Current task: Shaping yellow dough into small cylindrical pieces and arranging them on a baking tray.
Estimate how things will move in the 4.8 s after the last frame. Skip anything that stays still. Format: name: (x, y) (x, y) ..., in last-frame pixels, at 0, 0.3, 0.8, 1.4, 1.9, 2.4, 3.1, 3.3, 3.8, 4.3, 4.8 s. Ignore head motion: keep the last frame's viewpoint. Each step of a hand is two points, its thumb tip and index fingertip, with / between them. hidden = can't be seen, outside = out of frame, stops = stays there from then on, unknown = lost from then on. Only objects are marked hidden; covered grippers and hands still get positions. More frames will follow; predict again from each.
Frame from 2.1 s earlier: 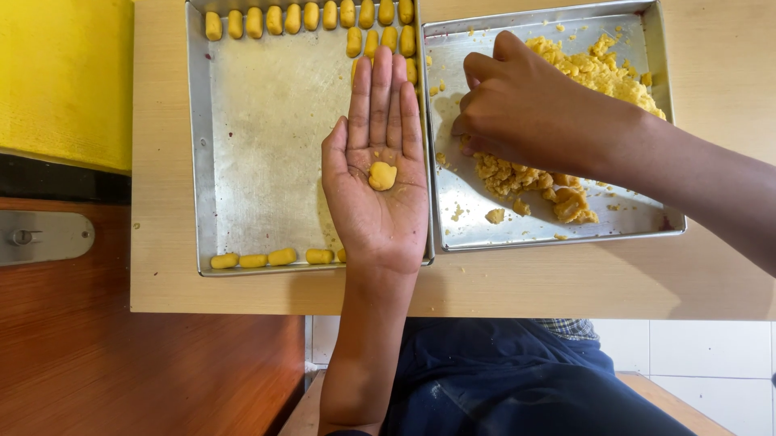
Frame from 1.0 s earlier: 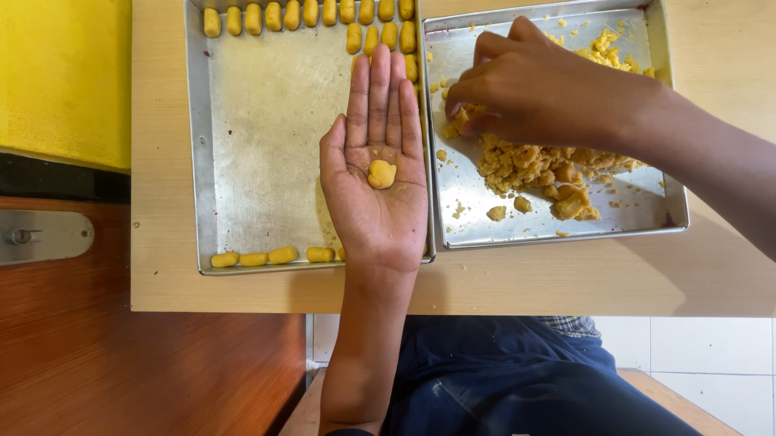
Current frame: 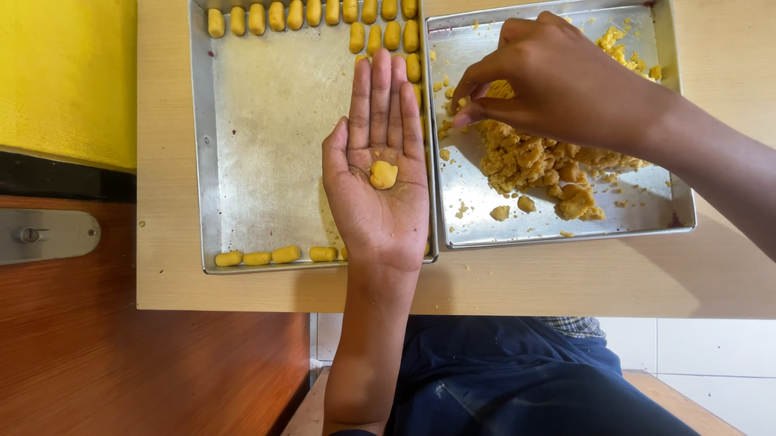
yellow dough piece: (383, 174) (400, 173) (421, 181) (431, 171) (429, 168) (421, 172) (392, 167) (397, 167) (421, 178) hidden hidden
left hand: (346, 119)/(366, 65) (364, 123)/(388, 69) (394, 115)/(428, 66) (410, 105)/(453, 61) (402, 106)/(446, 61) (397, 107)/(440, 61) (363, 120)/(386, 67) (371, 118)/(394, 64) (393, 111)/(439, 53) (377, 106)/(418, 48) (372, 107)/(420, 43)
right hand: (457, 122)/(459, 103) (450, 127)/(436, 96) (431, 179)/(413, 162) (456, 131)/(437, 142) (435, 191)/(431, 149) (439, 167)/(435, 161) (474, 135)/(477, 123) (478, 141)/(473, 135) (437, 180)/(410, 147) (435, 188)/(405, 171) (430, 202)/(409, 173)

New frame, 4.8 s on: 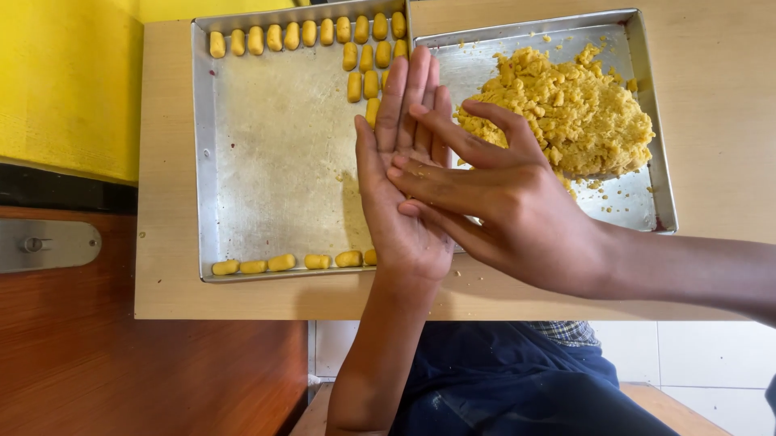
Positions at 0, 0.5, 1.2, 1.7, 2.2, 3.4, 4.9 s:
yellow dough piece: hidden hidden (427, 183) (422, 168) (418, 153) hidden (428, 183)
left hand: (359, 120)/(403, 62) (373, 115)/(421, 62) (390, 110)/(451, 66) (386, 101)/(445, 59) (384, 105)/(445, 72) (409, 104)/(484, 71) (399, 98)/(469, 53)
right hand: (413, 206)/(393, 179) (412, 192)/(387, 187) (467, 311)/(399, 201) (450, 259)/(380, 156) (464, 238)/(393, 147) (482, 277)/(406, 151) (471, 319)/(428, 165)

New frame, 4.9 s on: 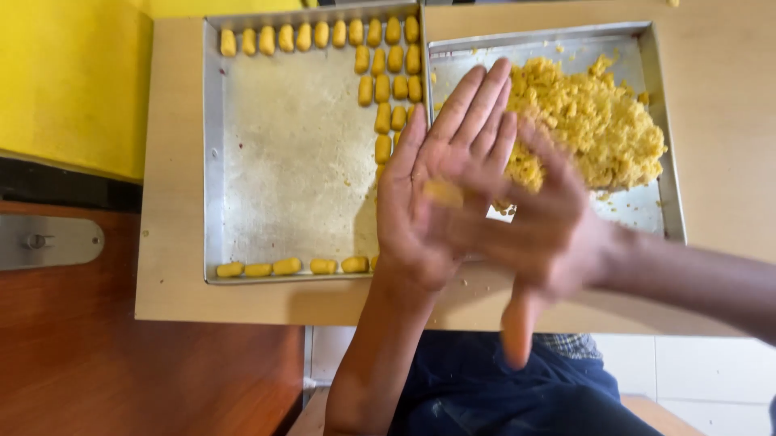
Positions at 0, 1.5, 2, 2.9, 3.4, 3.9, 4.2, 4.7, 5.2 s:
yellow dough piece: (443, 193) (440, 171) (447, 183) (444, 186) (438, 187) (428, 190) (401, 122) (374, 104) (365, 103)
left hand: (416, 107)/(486, 63) (420, 104)/(483, 70) (435, 107)/(472, 106) (432, 111)/(463, 110) (425, 113)/(466, 111) (406, 118)/(437, 119) (339, 136)/(381, 89) (299, 152)/(327, 94) (245, 171)/(256, 111)
right hand: (483, 331)/(446, 175) (458, 228)/(425, 148) (461, 194)/(429, 154) (453, 194)/(429, 161) (454, 193)/(435, 156) (434, 204)/(422, 163) (406, 154)/(402, 100) (371, 126)/(374, 86) (361, 125)/(371, 97)

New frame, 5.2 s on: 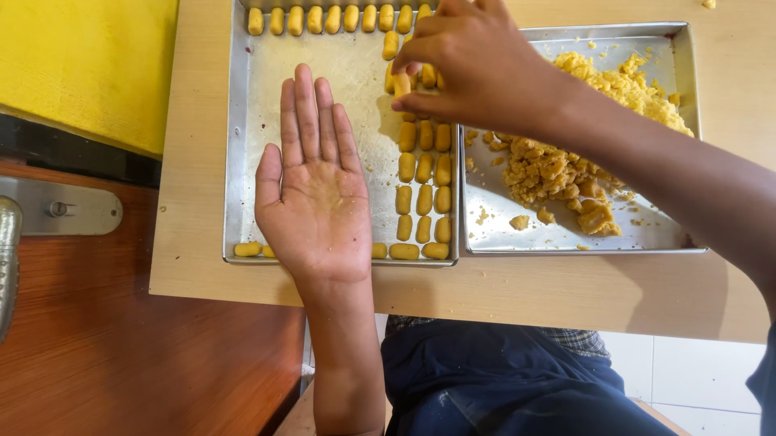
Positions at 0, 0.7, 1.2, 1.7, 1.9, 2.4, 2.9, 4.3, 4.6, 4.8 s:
yellow dough piece: (401, 85) (391, 105) stops
yellow dough piece: hidden hidden hidden hidden hidden hidden (549, 104) (466, 160) (430, 160) (434, 161)
left hand: (276, 147)/(290, 86) (286, 148)/(302, 89) (293, 146)/(312, 86) (307, 134)/(326, 74) (328, 127)/(346, 68) (338, 123)/(354, 65) (346, 118)/(364, 61) (448, 87)/(499, 47) (409, 91)/(441, 49) (412, 91)/(445, 51)
right hand: (392, 109)/(403, 80) (388, 111)/(395, 87) (386, 109)/(404, 90) (512, 54)/(514, 45) (549, 127)/(537, 80) (552, 135)/(527, 83) (549, 129)/(539, 95) (490, 146)/(478, 136) (563, 103)/(556, 61) (558, 115)/(547, 93)

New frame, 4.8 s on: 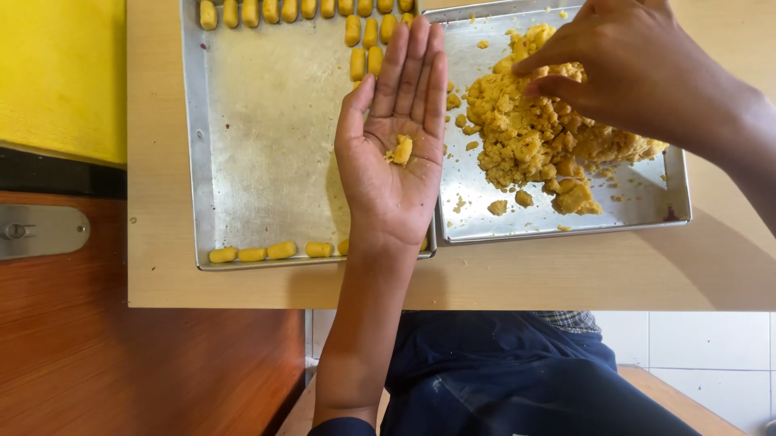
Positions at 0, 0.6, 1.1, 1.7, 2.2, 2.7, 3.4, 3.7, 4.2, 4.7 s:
yellow dough piece: (400, 150) (403, 150) (436, 152) (431, 161) (430, 157) (435, 158) (439, 158) (438, 160) (433, 167) (436, 160)
left hand: (369, 78)/(402, 31) (374, 78)/(408, 28) (410, 78)/(459, 32) (421, 80)/(471, 38) (410, 82)/(457, 34) (412, 82)/(461, 36) (415, 82)/(468, 34) (414, 83)/(467, 33) (410, 82)/(462, 32) (410, 87)/(458, 40)
right hand: (530, 92)/(518, 68) (552, 65)/(537, 63) (465, 139)/(475, 120) (439, 164)/(444, 162) (442, 147)/(441, 141) (437, 149)/(462, 135) (461, 117)/(440, 120) (453, 122)/(442, 115) (433, 178)/(422, 151) (441, 140)/(434, 157)

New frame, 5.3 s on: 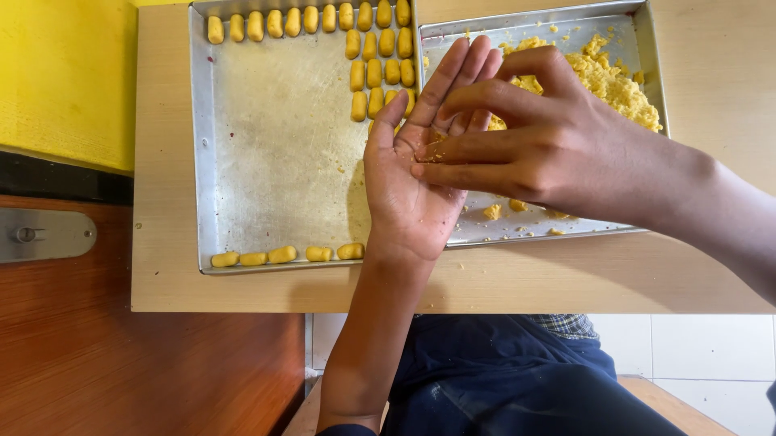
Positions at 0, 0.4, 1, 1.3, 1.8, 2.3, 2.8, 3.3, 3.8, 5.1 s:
yellow dough piece: (434, 159) (437, 156) (438, 161) (439, 164) (437, 155) (434, 147) (443, 167) (448, 147) (453, 127) (434, 173)
left hand: (408, 89)/(466, 45) (414, 87)/(472, 46) (388, 92)/(439, 37) (399, 92)/(453, 38) (400, 86)/(466, 40) (394, 83)/(461, 36) (409, 79)/(491, 40) (419, 78)/(498, 38) (414, 76)/(489, 39) (418, 87)/(478, 38)
right hand: (453, 158)/(425, 163) (440, 157)/(433, 159) (423, 218)/(404, 169) (447, 155)/(429, 175) (456, 262)/(402, 158) (482, 249)/(422, 135) (493, 295)/(426, 184) (500, 280)/(427, 160) (525, 249)/(445, 126) (549, 278)/(437, 170)

